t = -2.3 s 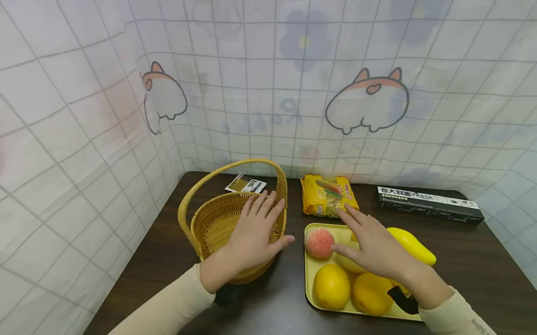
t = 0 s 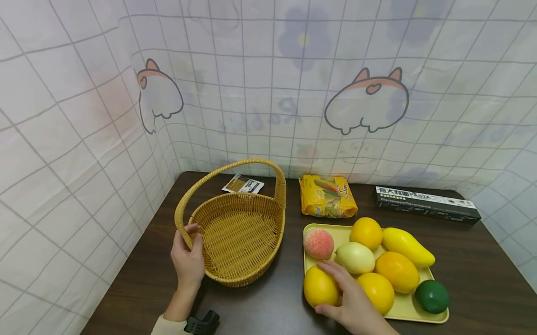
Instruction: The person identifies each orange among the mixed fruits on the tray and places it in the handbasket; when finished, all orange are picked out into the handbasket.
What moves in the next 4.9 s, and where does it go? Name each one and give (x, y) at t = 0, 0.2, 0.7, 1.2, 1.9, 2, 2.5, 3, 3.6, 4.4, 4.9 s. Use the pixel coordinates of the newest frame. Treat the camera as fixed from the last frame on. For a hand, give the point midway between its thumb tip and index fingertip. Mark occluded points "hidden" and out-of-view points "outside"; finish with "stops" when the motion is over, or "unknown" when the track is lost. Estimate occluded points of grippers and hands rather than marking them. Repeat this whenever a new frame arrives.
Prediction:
orange: (322, 288) (322, 287) (321, 283) (311, 268) (289, 255) (286, 253) (270, 242) (249, 239) (232, 246) (225, 254) (223, 258)
right hand: (312, 280) (311, 279) (312, 272) (306, 259) (285, 246) (283, 244) (268, 233) (246, 230) (227, 237) (220, 246) (219, 252)

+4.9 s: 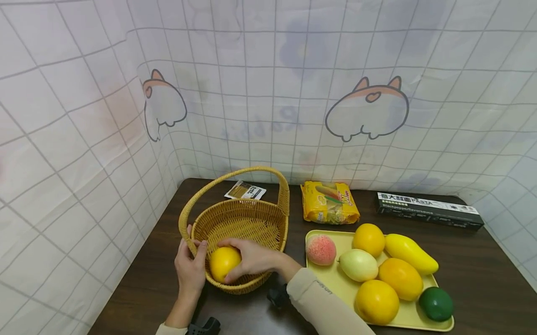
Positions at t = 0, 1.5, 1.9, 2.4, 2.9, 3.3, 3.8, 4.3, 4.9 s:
right hand: (222, 257) (280, 250) (307, 255) (342, 262) (367, 269) (374, 281) (372, 288) (365, 292) (357, 291)

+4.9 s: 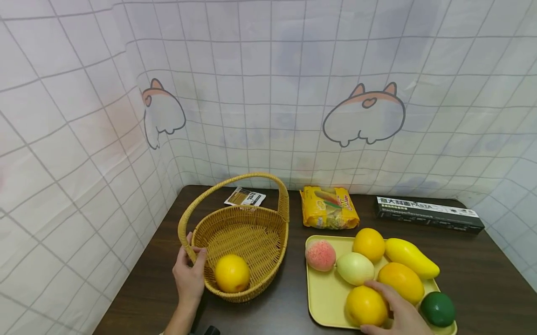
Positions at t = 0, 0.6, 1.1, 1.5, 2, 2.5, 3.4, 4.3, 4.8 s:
orange: (367, 308) (357, 281) (320, 270) (298, 263) (282, 258) (271, 254) (255, 246) (245, 237) (239, 237)
right hand: (358, 296) (353, 269) (320, 259) (298, 255) (282, 249) (271, 246) (253, 239) (243, 228) (238, 229)

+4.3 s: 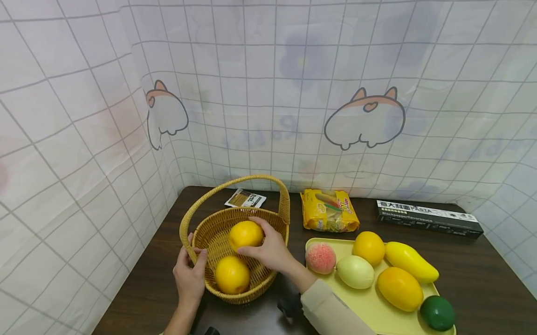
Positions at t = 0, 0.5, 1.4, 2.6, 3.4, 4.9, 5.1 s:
orange: (246, 238) (240, 239) (236, 246) stops
right hand: (244, 229) (238, 230) (240, 236) (266, 241) (307, 231) (369, 224) (366, 227)

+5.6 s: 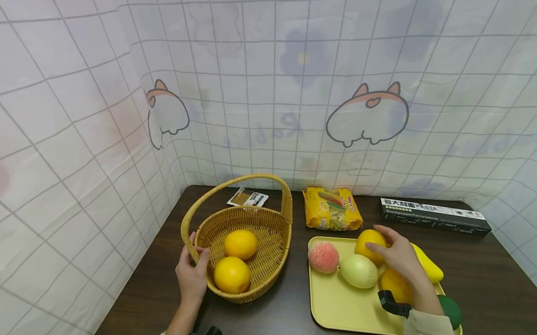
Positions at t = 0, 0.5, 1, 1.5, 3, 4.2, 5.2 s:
orange: (371, 247) (370, 246) (369, 246) (366, 247) (337, 232) (282, 244) (258, 251)
right hand: (365, 231) (363, 235) (365, 234) (360, 237) (332, 223) (280, 235) (255, 242)

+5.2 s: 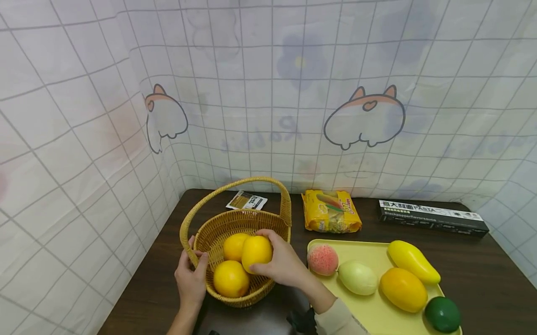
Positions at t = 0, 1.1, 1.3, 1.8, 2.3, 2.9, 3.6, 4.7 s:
right hand: (254, 245) (258, 248) (267, 248) (291, 253) (333, 255) (378, 252) (391, 255) (388, 272)

